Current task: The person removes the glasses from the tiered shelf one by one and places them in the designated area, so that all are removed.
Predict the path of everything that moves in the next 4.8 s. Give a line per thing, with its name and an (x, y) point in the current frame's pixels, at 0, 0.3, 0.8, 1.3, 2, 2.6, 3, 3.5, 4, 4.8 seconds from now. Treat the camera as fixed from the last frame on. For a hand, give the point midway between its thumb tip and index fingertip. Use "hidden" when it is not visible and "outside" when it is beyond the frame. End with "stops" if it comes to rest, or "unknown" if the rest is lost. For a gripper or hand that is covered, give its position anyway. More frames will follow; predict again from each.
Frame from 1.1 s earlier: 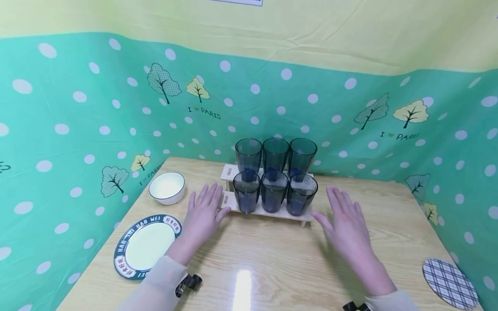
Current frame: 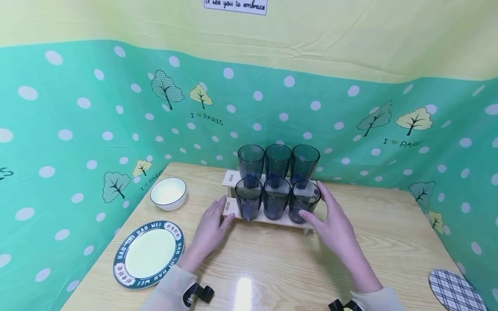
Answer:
dark tinted glass: (303, 201) (303, 201) (304, 201) (304, 201) (305, 203) (325, 200) (339, 196) (343, 191) (339, 191) (337, 193)
right hand: (309, 194) (306, 194) (306, 193) (306, 193) (306, 195) (327, 192) (342, 187) (346, 183) (344, 183) (341, 185)

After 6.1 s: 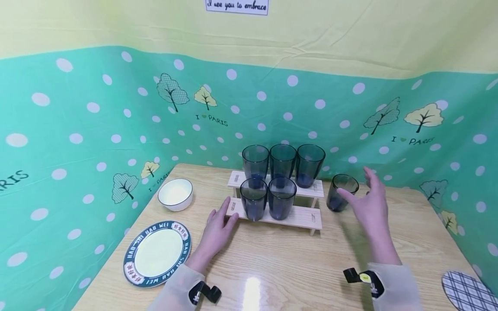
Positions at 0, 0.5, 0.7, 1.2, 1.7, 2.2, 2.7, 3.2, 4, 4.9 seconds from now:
dark tinted glass: (282, 199) (282, 199) (282, 199) (282, 199) (282, 199) (281, 198) (281, 199) (282, 199) (299, 200) (341, 198)
right hand: (353, 177) (340, 173) (326, 176) (296, 180) (284, 188) (280, 190) (280, 191) (280, 191) (299, 191) (344, 190)

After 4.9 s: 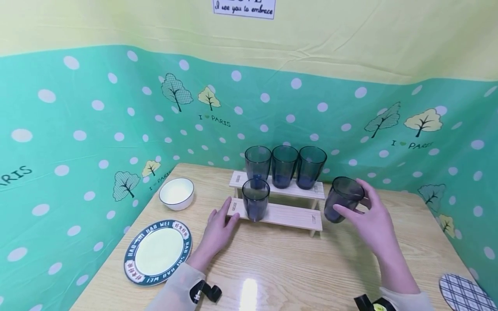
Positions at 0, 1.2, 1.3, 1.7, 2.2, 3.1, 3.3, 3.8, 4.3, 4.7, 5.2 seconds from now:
dark tinted glass: (342, 200) (378, 197) (378, 198) (374, 199) (371, 200) stops
right hand: (345, 191) (386, 189) (386, 189) (382, 189) (378, 192) (374, 193) (374, 193) (377, 185) (357, 180) (328, 186) (289, 191)

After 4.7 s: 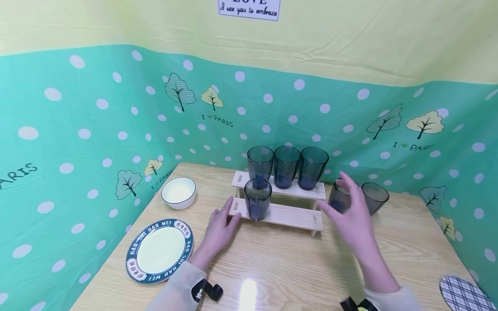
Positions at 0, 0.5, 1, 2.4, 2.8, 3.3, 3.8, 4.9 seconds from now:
dark tinted glass: (258, 200) (258, 200) (258, 200) (258, 200) (259, 200) (267, 204) (289, 204) (354, 208)
right hand: (330, 186) (291, 191) (268, 192) (255, 193) (256, 194) (265, 197) (288, 198) (358, 201)

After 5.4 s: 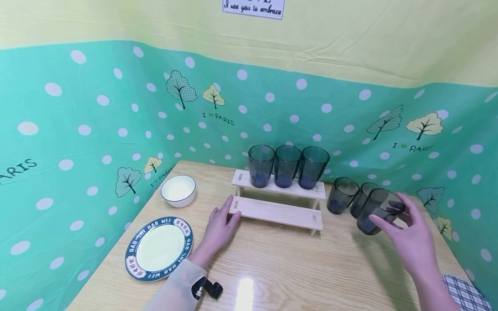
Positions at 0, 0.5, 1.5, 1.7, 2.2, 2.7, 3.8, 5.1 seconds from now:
dark tinted glass: (379, 212) (400, 213) (401, 210) stops
right hand: (386, 203) (411, 204) (413, 202) (411, 202) (407, 202) (408, 202) (379, 171) (316, 156)

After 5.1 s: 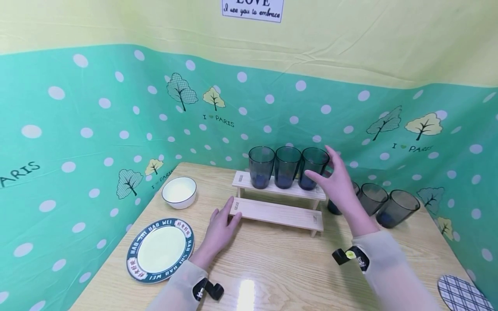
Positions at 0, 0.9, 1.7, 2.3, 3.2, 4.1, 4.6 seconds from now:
dark tinted glass: (313, 168) (313, 169) (321, 173) (331, 184) (349, 203) (349, 216) (347, 218)
right hand: (315, 157) (313, 156) (322, 161) (334, 173) (352, 194) (351, 207) (348, 210)

